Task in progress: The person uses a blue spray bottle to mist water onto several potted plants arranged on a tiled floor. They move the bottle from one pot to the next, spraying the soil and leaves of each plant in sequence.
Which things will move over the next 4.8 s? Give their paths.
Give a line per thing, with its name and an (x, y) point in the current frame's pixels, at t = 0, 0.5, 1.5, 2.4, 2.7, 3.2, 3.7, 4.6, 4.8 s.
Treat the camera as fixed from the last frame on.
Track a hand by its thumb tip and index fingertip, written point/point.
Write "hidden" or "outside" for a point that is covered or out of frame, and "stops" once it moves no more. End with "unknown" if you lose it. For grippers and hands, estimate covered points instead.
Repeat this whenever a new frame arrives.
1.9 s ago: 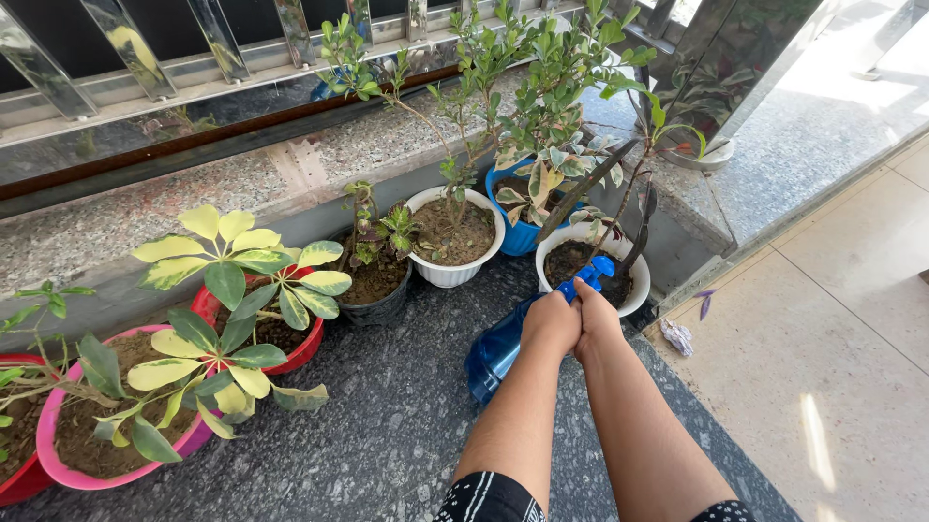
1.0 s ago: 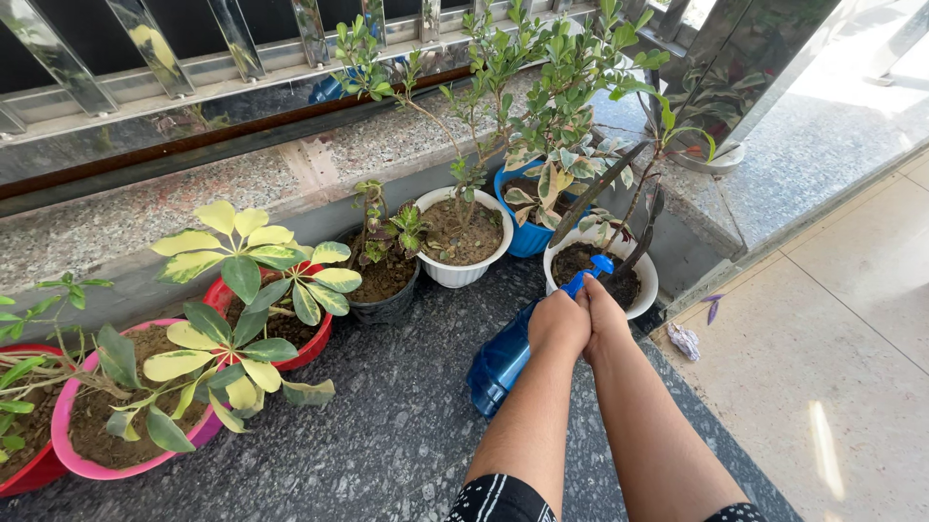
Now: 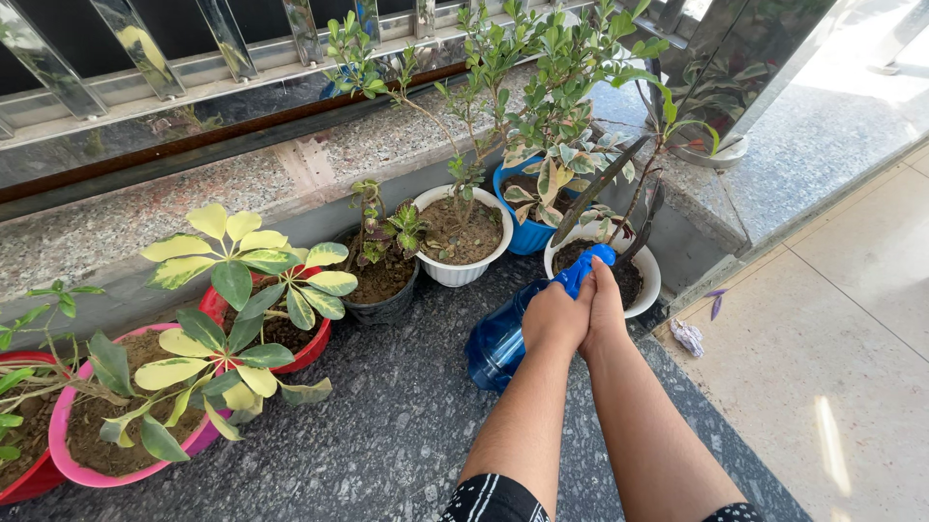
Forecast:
blue spray bottle: (512, 328) (513, 333) (508, 327) (511, 328) (510, 326) (509, 326) (491, 301) (494, 291) (496, 293)
left hand: (591, 276)/(566, 301) (580, 287)/(568, 302) (578, 283)/(560, 299) (584, 288)/(565, 303) (586, 280)/(563, 300) (581, 286)/(562, 299) (551, 247)/(535, 262) (556, 244)/(542, 253) (563, 244)/(544, 255)
right hand: (597, 256)/(585, 275) (585, 271)/(582, 284) (584, 267)/(576, 278) (588, 268)/(578, 280) (592, 260)/(577, 274) (586, 266)/(571, 280) (556, 244)/(541, 264) (558, 239)/(540, 256) (566, 237)/(545, 256)

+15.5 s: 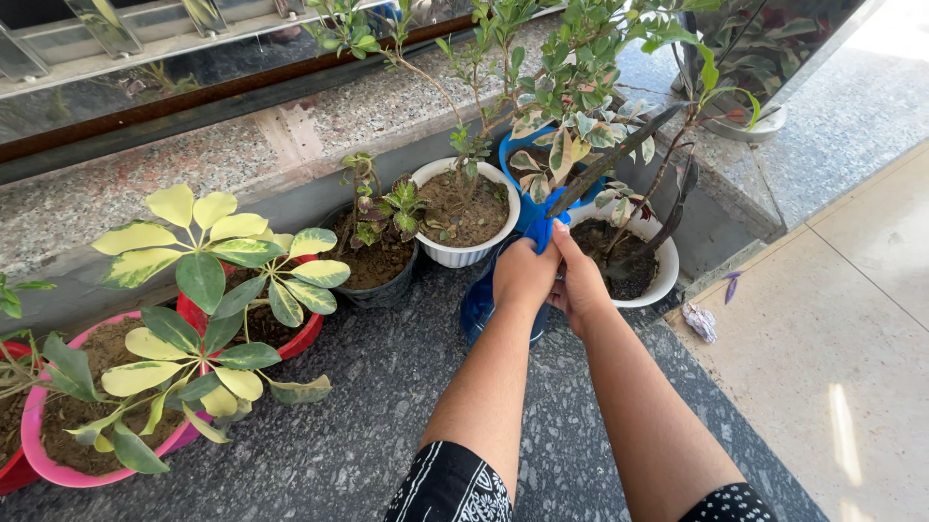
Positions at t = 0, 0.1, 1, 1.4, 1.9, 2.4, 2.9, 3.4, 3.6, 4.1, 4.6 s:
left hand: (560, 234)/(546, 259) (559, 233)/(543, 257) (563, 231)/(550, 249) (564, 230)/(547, 248) (566, 224)/(550, 236) (561, 231)/(549, 241) (562, 229)/(549, 243) (566, 228)/(548, 250) (562, 228)/(547, 245) (564, 227)/(548, 251) (560, 231)/(547, 240)

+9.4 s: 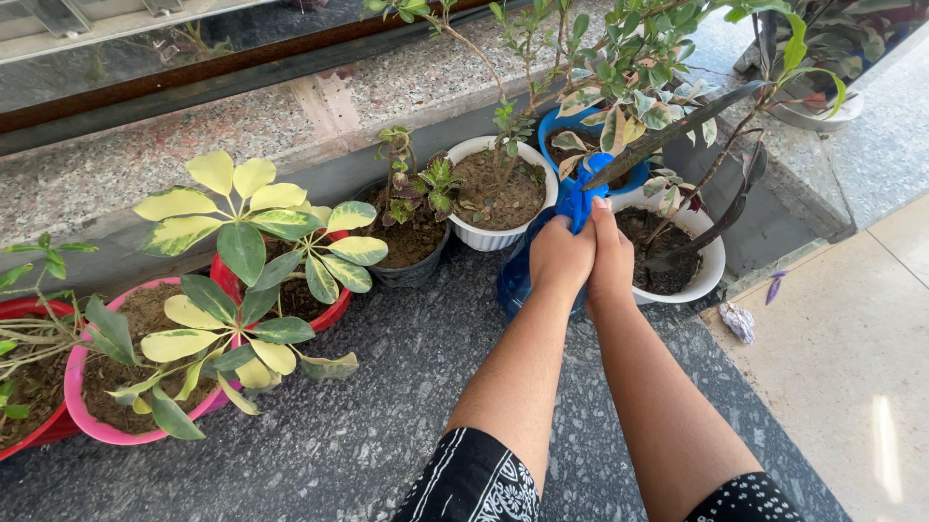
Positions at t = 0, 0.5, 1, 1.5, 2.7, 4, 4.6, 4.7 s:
blue spray bottle: (524, 260) (527, 258) (526, 255) (519, 258) (449, 292) (470, 293) (468, 283) (508, 282)
left hand: (599, 212)/(584, 235) (596, 222)/(585, 228) (597, 213)/(583, 228) (594, 206)/(578, 231) (516, 220)/(502, 249) (537, 228)/(521, 257) (524, 222)/(514, 258) (513, 218)/(506, 257)
right hand: (601, 204)/(580, 223) (599, 215)/(584, 227) (600, 207)/(581, 226) (597, 199)/(577, 222) (507, 215)/(494, 237) (530, 216)/(519, 253) (545, 207)/(527, 238) (536, 216)/(523, 242)

